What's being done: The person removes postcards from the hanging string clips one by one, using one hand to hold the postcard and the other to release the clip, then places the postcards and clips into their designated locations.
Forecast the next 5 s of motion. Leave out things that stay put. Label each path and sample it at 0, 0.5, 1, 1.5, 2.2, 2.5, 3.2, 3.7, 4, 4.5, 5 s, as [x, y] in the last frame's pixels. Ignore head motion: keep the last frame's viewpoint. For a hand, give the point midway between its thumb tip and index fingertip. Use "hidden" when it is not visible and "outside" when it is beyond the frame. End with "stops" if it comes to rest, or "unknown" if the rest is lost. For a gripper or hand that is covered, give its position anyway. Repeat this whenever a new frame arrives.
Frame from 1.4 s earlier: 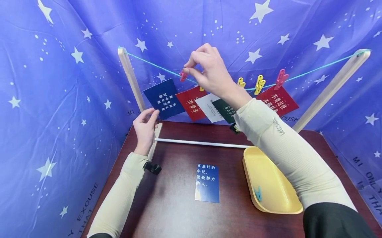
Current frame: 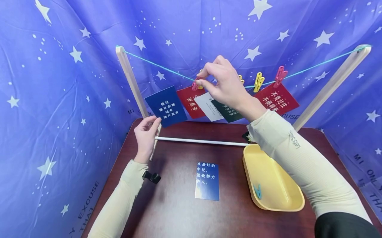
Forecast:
blue postcard with white text: [165, 106] [171, 109] [175, 112] [177, 113] [181, 116] [181, 117] [182, 121] [186, 123] [189, 125] [190, 128] [191, 130]
red clothespin: [196, 85] [198, 88] [200, 90] [202, 94] [203, 102] [204, 104] [211, 109] [216, 114] [220, 116] [223, 120] [227, 125]
left hand: [164, 118] [168, 121] [171, 122] [173, 124] [176, 126] [177, 127] [177, 130] [181, 133] [184, 135] [185, 138] [185, 140]
right hand: [203, 80] [205, 84] [206, 88] [209, 94] [209, 103] [210, 106] [217, 112] [223, 116] [227, 118] [229, 123] [231, 130]

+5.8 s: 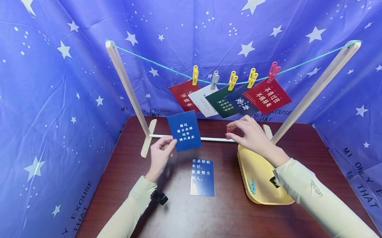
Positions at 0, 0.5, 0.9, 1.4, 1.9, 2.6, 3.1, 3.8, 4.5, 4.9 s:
blue postcard with white text: [184, 131] [185, 134] [188, 138] [191, 143] [193, 148] [200, 157] [202, 164] [202, 170] [203, 173] [203, 175]
red clothespin: [229, 132] [231, 135] [236, 138] [240, 145] [242, 150] [247, 156] [251, 161] [256, 165] [257, 170] [260, 175]
left hand: [180, 140] [181, 142] [182, 147] [185, 152] [188, 156] [195, 164] [197, 169] [197, 174] stops
right hand: [232, 132] [235, 136] [238, 139] [243, 144] [247, 149] [251, 155] [255, 159] [260, 164] [260, 168] [262, 175]

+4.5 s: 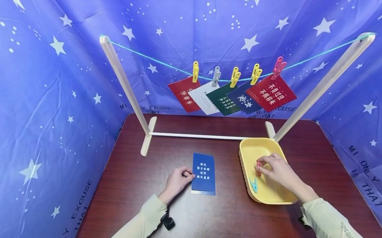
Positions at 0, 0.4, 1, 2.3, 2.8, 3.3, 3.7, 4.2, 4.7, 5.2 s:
red clothespin: [259, 169] [262, 174] [265, 180] [268, 188] [268, 189] [265, 189] stops
left hand: [199, 175] [199, 176] [198, 175] [196, 176] [196, 176] [194, 173] [194, 168] [192, 159] [189, 150] [189, 140]
right hand: [263, 167] [264, 174] [267, 178] [268, 184] [267, 184] [265, 175] [257, 164] [249, 153] [240, 141] [222, 130]

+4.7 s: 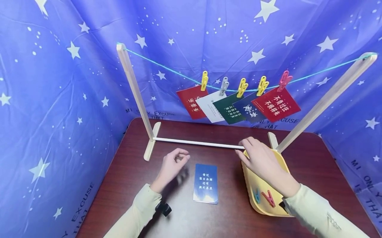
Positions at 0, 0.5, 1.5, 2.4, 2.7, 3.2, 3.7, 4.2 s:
left hand: [194, 156] [194, 146] [191, 119] [194, 113] [195, 114] [193, 114] stops
right hand: [244, 149] [228, 138] [214, 96] [210, 78] [210, 77] [210, 75] [212, 76] [213, 76]

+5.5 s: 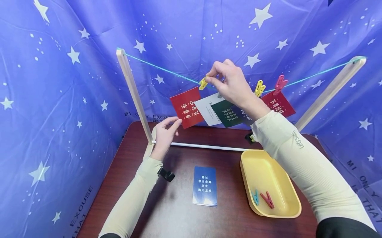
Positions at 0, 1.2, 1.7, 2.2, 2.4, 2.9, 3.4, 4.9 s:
red postcard with white text: [187, 108] [180, 109] [182, 112] [185, 114] [187, 116] [190, 119] [192, 123] [197, 134]
yellow clothespin: [204, 83] [205, 86] [210, 94] [213, 101] [214, 103] [217, 106] [221, 112] [226, 126]
left hand: [185, 119] [178, 122] [180, 124] [182, 126] [183, 128] [187, 131] [189, 134] [192, 145]
right hand: [212, 78] [216, 83] [220, 92] [223, 101] [223, 102] [226, 106] [230, 113] [235, 128]

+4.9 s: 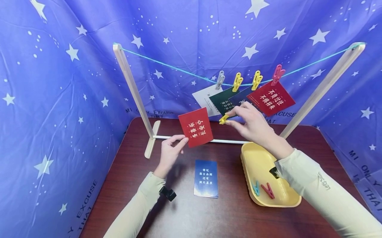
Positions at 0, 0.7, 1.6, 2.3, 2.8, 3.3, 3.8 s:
red postcard with white text: [196, 128] [197, 130] [198, 134] [201, 140] [203, 145] [203, 151] [206, 157]
yellow clothespin: [224, 119] [226, 126] [230, 134] [234, 140] [237, 145] [239, 147] [242, 149]
left hand: [192, 139] [193, 141] [194, 145] [196, 149] [197, 153] [197, 157] [200, 163]
right hand: [233, 121] [234, 127] [237, 135] [241, 141] [244, 145] [246, 146] [249, 149]

